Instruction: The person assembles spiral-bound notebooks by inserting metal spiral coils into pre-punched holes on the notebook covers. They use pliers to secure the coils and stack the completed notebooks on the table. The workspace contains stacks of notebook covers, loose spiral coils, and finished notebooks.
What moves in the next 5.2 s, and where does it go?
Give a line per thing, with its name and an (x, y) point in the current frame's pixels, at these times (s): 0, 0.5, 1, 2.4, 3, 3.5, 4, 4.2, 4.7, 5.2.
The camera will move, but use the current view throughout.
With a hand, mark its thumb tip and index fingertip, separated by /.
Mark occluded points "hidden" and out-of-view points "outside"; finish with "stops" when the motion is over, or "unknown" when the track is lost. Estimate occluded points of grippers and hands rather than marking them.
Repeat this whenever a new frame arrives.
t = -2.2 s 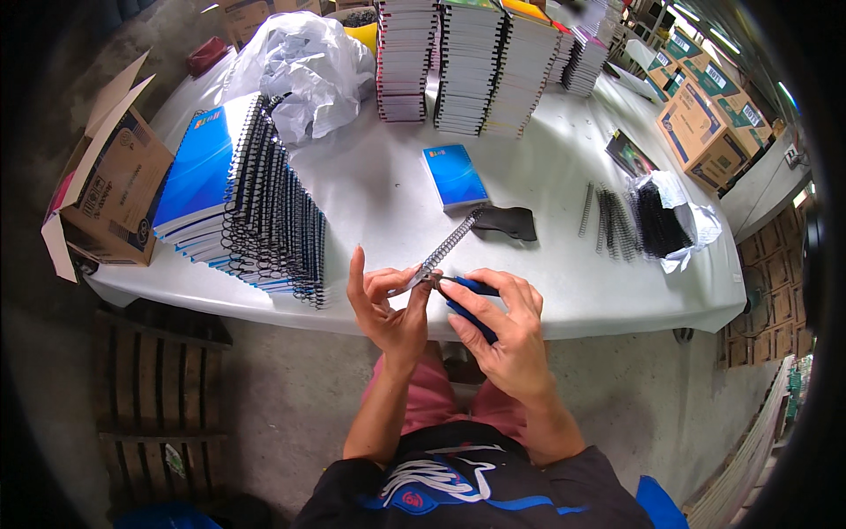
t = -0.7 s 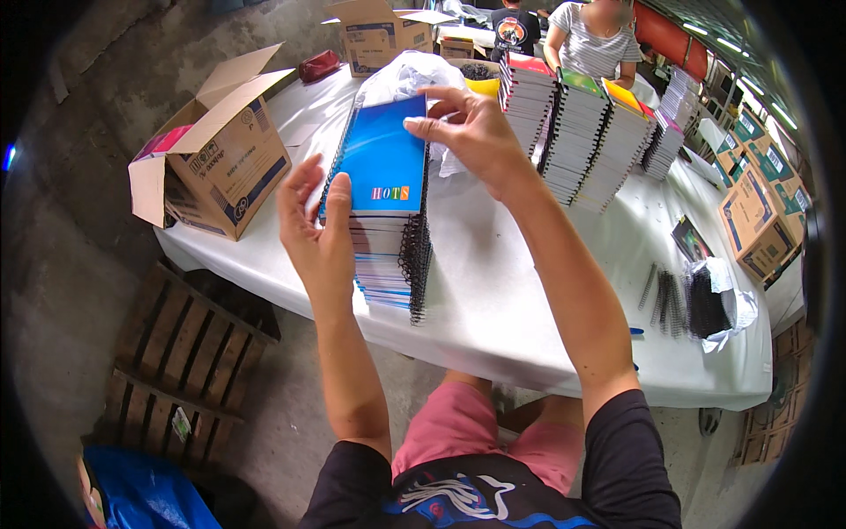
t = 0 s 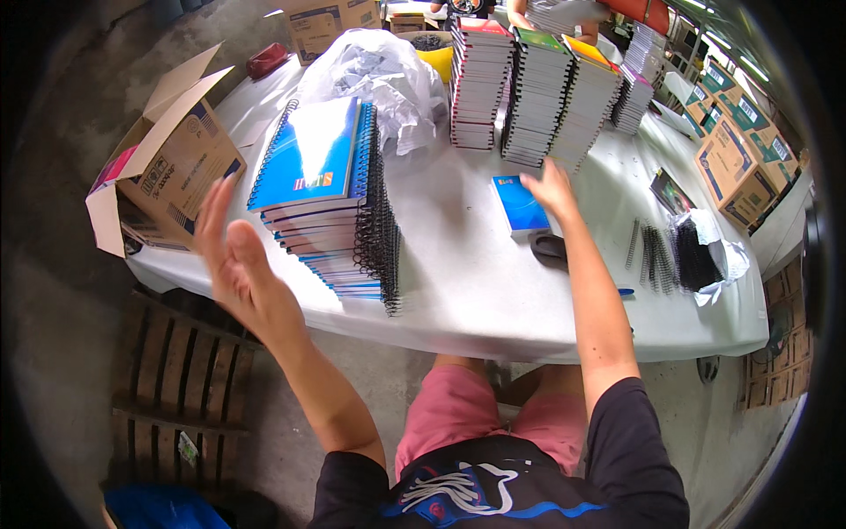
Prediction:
blue notebook: (520, 204) (513, 192) (528, 191) (478, 270) (507, 285) (512, 301) (507, 307) (525, 295) (512, 284) (526, 305)
black spiral coil: (632, 243) (632, 243) (632, 243) (632, 243) (632, 243) (632, 243) (641, 225) (646, 237) (556, 293) (568, 313)
left hand: (232, 228)/(232, 187) (495, 290)/(489, 271) (501, 246)/(470, 224) (470, 275)/(442, 263) (492, 296)/(453, 266) (545, 326)/(522, 300) (500, 331)/(529, 307) (517, 302)/(525, 295) (501, 284)/(501, 260) (525, 317)/(524, 287)
right hand: (516, 175)/(541, 158) (521, 218)/(539, 197) (534, 217)/(542, 196) (531, 194)/(540, 191) (529, 310)/(527, 281) (618, 223)/(631, 206) (636, 232)/(631, 208) (630, 242)/(623, 209) (541, 307)/(540, 266) (554, 325)/(556, 290)

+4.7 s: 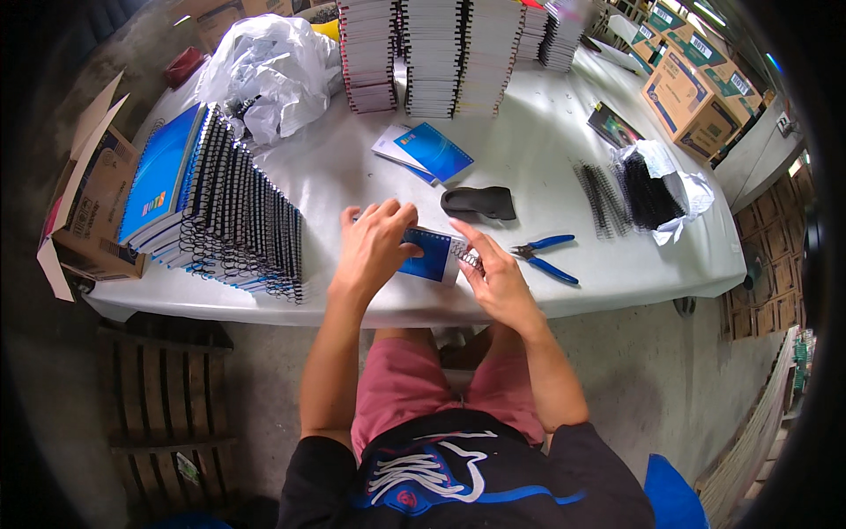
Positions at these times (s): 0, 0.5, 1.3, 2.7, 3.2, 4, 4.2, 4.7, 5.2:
blue-handled pliers: (542, 255) (542, 255) (542, 255) (542, 255) (542, 255) (542, 255) (542, 255) (542, 255) (535, 271)
black rubber pad: (478, 202) (478, 202) (478, 202) (481, 198) (519, 286) (472, 276) (459, 291) (483, 210) (483, 210)
blue notebook: (415, 251) (434, 273) (437, 280) (452, 280) (453, 287) (446, 284) (444, 286) (457, 281) (441, 266)
black spiral coil: (467, 255) (485, 276) (516, 276) (526, 284) (523, 306) (500, 303) (493, 301) (470, 270) (451, 249)
left hand: (416, 250)/(410, 224) (446, 283)/(435, 251) (479, 281)/(451, 263) (484, 299)/(453, 264) (485, 295)/(453, 278) (473, 295)/(405, 250) (471, 297)/(406, 256) (440, 264)/(406, 254) (423, 266)/(341, 242)
right hand: (462, 269)/(453, 225) (480, 289)/(473, 250) (498, 281)/(495, 264) (502, 206)/(489, 189) (508, 287)/(502, 278) (484, 265)/(469, 255) (468, 278)/(450, 271) (510, 228)/(510, 185) (533, 278)/(540, 245)

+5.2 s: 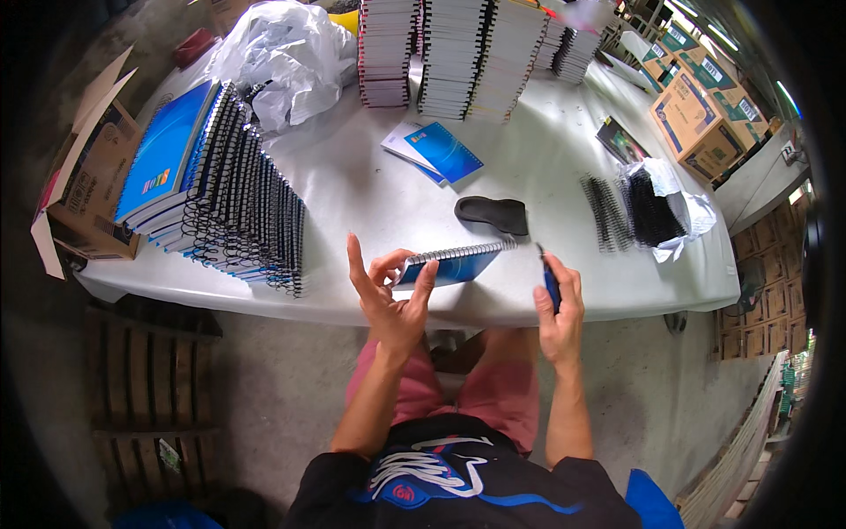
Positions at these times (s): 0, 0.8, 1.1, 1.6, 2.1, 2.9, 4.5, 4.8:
blue-handled pliers: (550, 280) (449, 300) (449, 308) (521, 265) (560, 264) stops
blue notebook: (449, 267) (413, 263) (414, 259) (411, 240) (416, 220) (165, 141) stops
blue notebook: (443, 152) (443, 152) (443, 152) (443, 152) (443, 152) (443, 152) (446, 145) (428, 206)
black spiral coil: (460, 251) (430, 239) (429, 231) (405, 218) (382, 191) (219, 120) hidden hidden
left hand: (430, 266)/(348, 235) (414, 277)/(333, 251) (412, 279)/(342, 261) (382, 254)/(325, 233) (281, 358)/(181, 347) (154, 219)/(127, 188) (342, 307)/(327, 296) (421, 296)/(410, 264)
right hand: (539, 286)/(548, 254) (445, 318)/(448, 269) (443, 328)/(441, 282) (511, 276)/(527, 249) (469, 226)/(482, 148) (182, 56)/(150, 46) (452, 159)/(472, 129) (452, 215)/(455, 198)

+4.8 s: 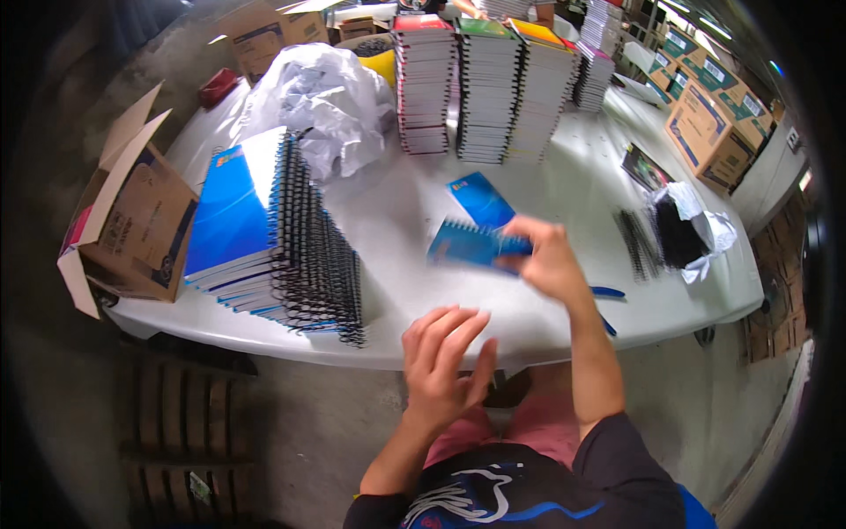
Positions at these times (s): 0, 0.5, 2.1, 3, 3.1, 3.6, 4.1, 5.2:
black rubber pad: (538, 254) (538, 254) (538, 254) (553, 289) (532, 311) (515, 282) (510, 274) (527, 253)
blue notebook: (476, 247) (489, 299) (485, 307) (484, 307) (484, 311) (488, 308) (495, 310) (499, 293)
black spiral coil: hidden (630, 223) (549, 316) (558, 326) (549, 327) (530, 313) (519, 313) (506, 278)
left hand: (488, 339)/(481, 312) (530, 311)/(503, 289) (529, 318)/(493, 290) (522, 322)/(485, 303) (520, 324)/(483, 305) (511, 317)/(469, 285) (512, 321)/(451, 277) (485, 295)/(473, 286)
right hand: (504, 258)/(506, 242) (617, 233)/(630, 211) (544, 309)/(536, 292) (539, 301)/(535, 295) (539, 298)/(531, 290) (523, 295)/(514, 286) (514, 287)/(501, 276) (581, 317)/(586, 293)

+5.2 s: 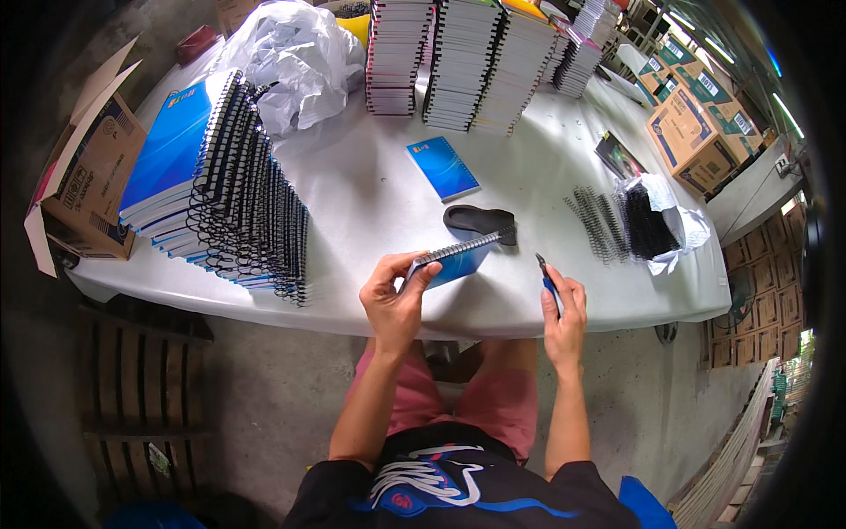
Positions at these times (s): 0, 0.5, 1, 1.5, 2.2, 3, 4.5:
blue-handled pliers: (549, 283) (468, 302) (519, 283) (578, 285) stops
blue notebook: (449, 263) (434, 267) (432, 264) (463, 275) (172, 106) (171, 139) (171, 139)
blue notebook: (443, 168) (443, 168) (443, 168) (443, 168) (443, 168) (449, 169) (444, 275)
black spiral coil: (457, 247) (450, 249) (434, 242) (463, 228) (160, 122) hidden hidden
left hand: (434, 263)/(422, 254) (428, 275)/(423, 256) (409, 265)/(376, 247) (380, 332)/(378, 296) (155, 214)/(119, 183) (101, 266)/(78, 241) (486, 284)/(457, 267)
right hand: (537, 298)/(544, 273) (456, 319)/(453, 284) (515, 296)/(521, 273) (505, 259)/(508, 213) (211, 28)/(223, 16) (443, 180)/(475, 161) (606, 211)/(598, 184)

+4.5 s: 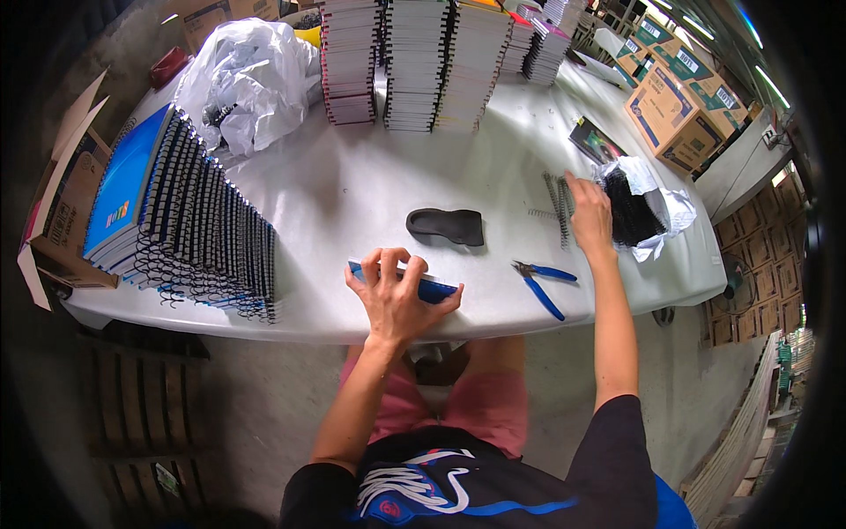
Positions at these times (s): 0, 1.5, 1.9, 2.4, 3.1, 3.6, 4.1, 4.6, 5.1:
black rubber pad: (446, 226) (446, 226) (446, 226) (446, 226) (467, 273) (463, 259) (442, 248) (423, 246) (412, 243)
black spiral coil: (566, 209) (488, 294) (498, 301) (504, 301) (495, 319) (482, 300) (467, 293) (445, 288) (432, 282)
left hand: (453, 288)/(419, 274) (459, 295)/(417, 274) (460, 297)/(419, 271) (450, 295)/(423, 265) (449, 305)/(416, 284) (447, 301)/(408, 277) (439, 295)/(376, 241) (435, 295)/(371, 252) (427, 287)/(372, 254)
right hand: (580, 199)/(569, 171) (470, 286)/(465, 278) (469, 290)/(462, 276) (471, 275)/(458, 275) (462, 287)/(458, 279) (462, 271)/(449, 263) (443, 264)/(431, 256) (426, 259)/(413, 247) (430, 248)/(419, 232)

